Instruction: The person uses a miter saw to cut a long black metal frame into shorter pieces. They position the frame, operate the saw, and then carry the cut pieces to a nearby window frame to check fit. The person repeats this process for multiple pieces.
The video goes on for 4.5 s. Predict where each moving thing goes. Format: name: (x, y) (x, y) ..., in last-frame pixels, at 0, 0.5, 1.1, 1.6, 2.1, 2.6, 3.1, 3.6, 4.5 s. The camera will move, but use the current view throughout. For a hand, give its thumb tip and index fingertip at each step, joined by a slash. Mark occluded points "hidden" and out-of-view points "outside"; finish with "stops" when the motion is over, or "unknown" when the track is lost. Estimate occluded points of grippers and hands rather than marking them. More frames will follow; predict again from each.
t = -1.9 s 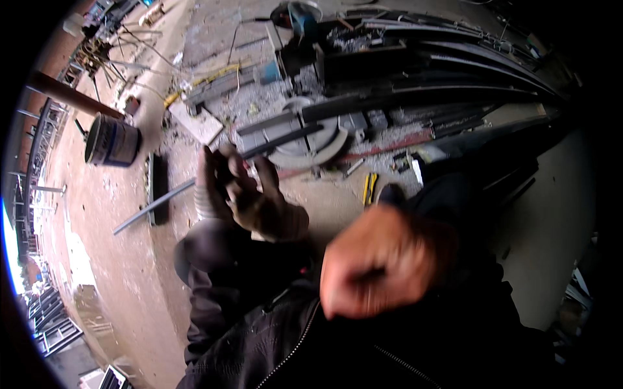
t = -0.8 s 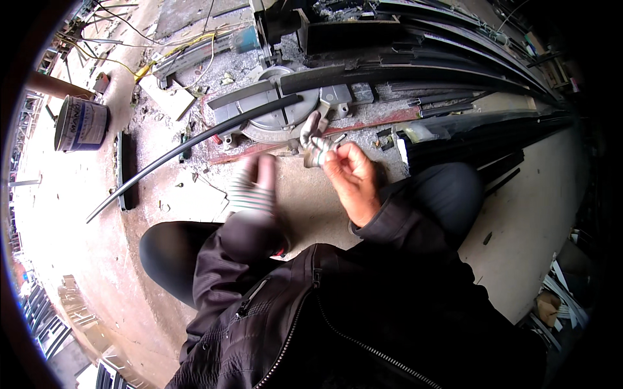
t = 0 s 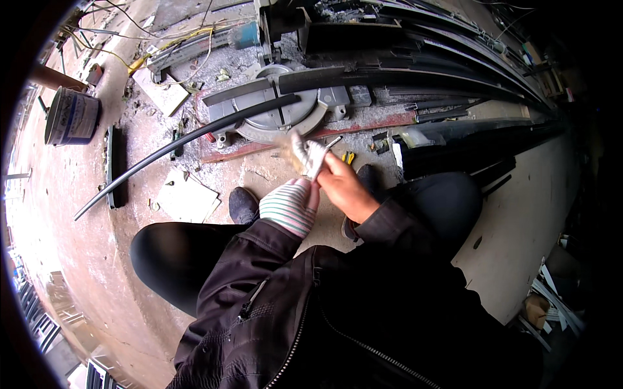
short black metal bar: (183, 141) (183, 141) (183, 141) (183, 141) (183, 141) (183, 141) (219, 97) (213, 109) (233, 84)
long black metal bar: (417, 75) (417, 75) (417, 75) (417, 75) (417, 75) (389, 78) (386, 80) (390, 80) (374, 64)
left hand: (314, 186)/(307, 194) (333, 202)/(323, 204) (352, 233)/(345, 231) (345, 232)/(338, 232) (251, 170)/(250, 162) (188, 134)/(186, 126) (213, 138)/(208, 135) (204, 149)/(200, 146) (190, 152)/(184, 147)
right hand: (314, 166)/(304, 148) (314, 133)/(303, 130) (322, 138)/(324, 130) (318, 140)/(310, 140) (364, 101)/(360, 109) (368, 81)/(363, 91) (373, 79)/(369, 85) (378, 82)/(372, 88) (280, 104)/(283, 99)

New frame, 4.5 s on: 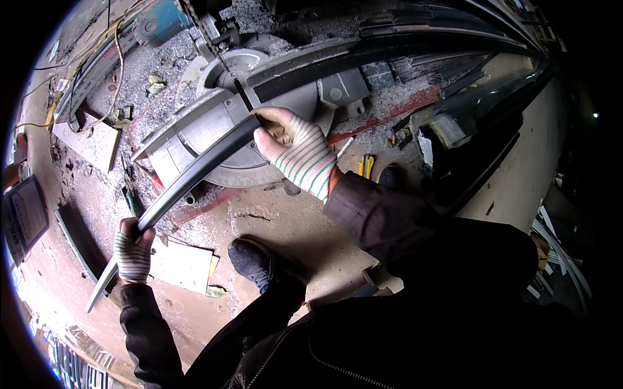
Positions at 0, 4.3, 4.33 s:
short black metal bar: (156, 212) (85, 331) (101, 301)
left hand: (153, 230)/(142, 224) outside/(107, 352) (126, 351)/(115, 318)
right hand: (254, 135)/(255, 117) (440, 145)/(415, 131) (426, 150)/(402, 138)

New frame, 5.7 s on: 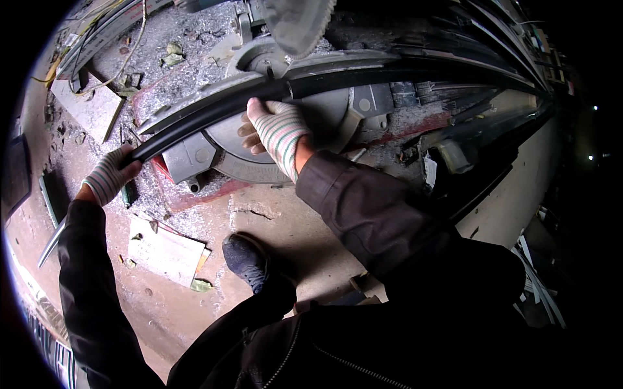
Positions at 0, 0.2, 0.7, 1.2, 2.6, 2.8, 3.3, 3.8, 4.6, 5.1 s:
short black metal bar: (148, 150) (143, 150) (143, 148) (146, 143) (149, 137) (150, 137) (153, 136) stops
miter saw with teal handle: (297, 19) (297, 19) (297, 19) (297, 19) hidden (366, 28) (354, 92) (350, 102) (353, 107) (352, 109)
left hand: (138, 167)/(137, 163) (136, 164)/(135, 160) (138, 165)/(137, 154) (161, 142)/(158, 136) (165, 140)/(158, 134) (163, 142)/(155, 137) stops

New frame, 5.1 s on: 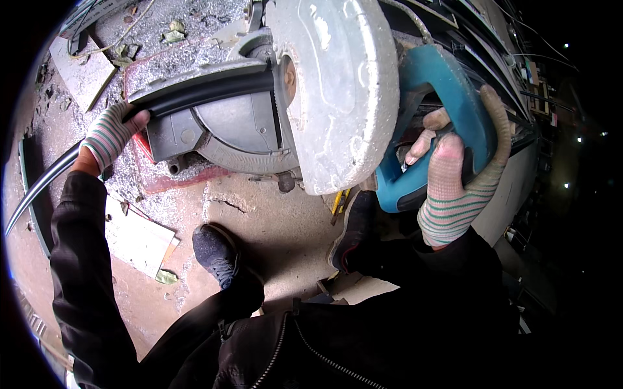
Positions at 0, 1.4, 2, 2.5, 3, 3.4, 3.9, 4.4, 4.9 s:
miter saw with teal handle: (362, 95) (370, 84) (372, 87) (366, 93) (376, 85) (370, 86) stops
right hand: (447, 142)/(485, 85) (475, 107)/(484, 55) (476, 117)/(486, 54) (463, 129)/(492, 66) (481, 113)/(487, 46) (472, 115)/(484, 59) (461, 120)/(487, 65) (467, 114)/(488, 58) (469, 119)/(491, 57)

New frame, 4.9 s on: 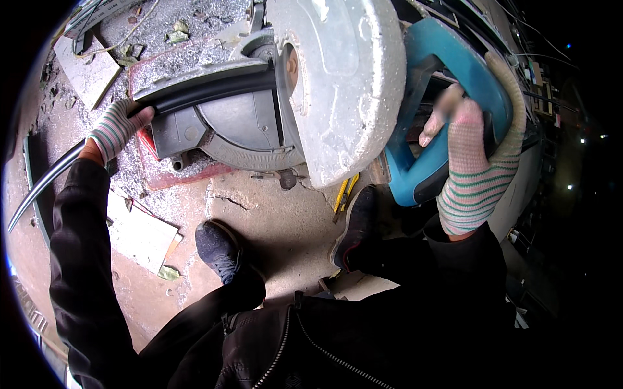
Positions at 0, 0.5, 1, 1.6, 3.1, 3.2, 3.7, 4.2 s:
miter saw with teal handle: (368, 88) (366, 90) (363, 90) (366, 88) (359, 91) (362, 93) (354, 95) (359, 71)
left hand: (153, 111)/(146, 117) (153, 110)/(145, 116) (153, 110)/(146, 117) (153, 110)/(147, 114) (152, 111)/(146, 116) (154, 110)/(147, 114) (152, 112)/(146, 115) (140, 115)/(138, 120)
right hand: (463, 114)/(486, 54) (462, 118)/(482, 61) (453, 119)/(483, 66) (467, 118)/(468, 58) (446, 125)/(488, 72) (446, 128)/(487, 75) (437, 126)/(478, 79) (407, 135)/(461, 92)

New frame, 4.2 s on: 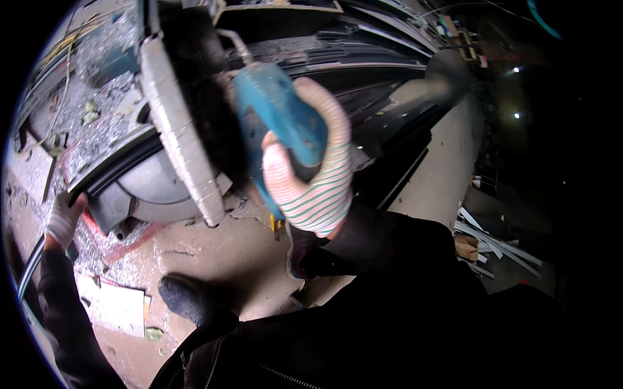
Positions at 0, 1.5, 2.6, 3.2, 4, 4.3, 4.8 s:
short black metal bar: (78, 192) (81, 187) (105, 258) outside hidden hidden hidden
miter saw with teal handle: (204, 117) (214, 102) (193, 25) outside hidden hidden hidden
left hand: (83, 195)/(82, 201) (88, 190)/(86, 193) (109, 261)/(107, 258) outside unknown
right hand: (270, 151)/(309, 86) (280, 61)/(304, 21) unknown

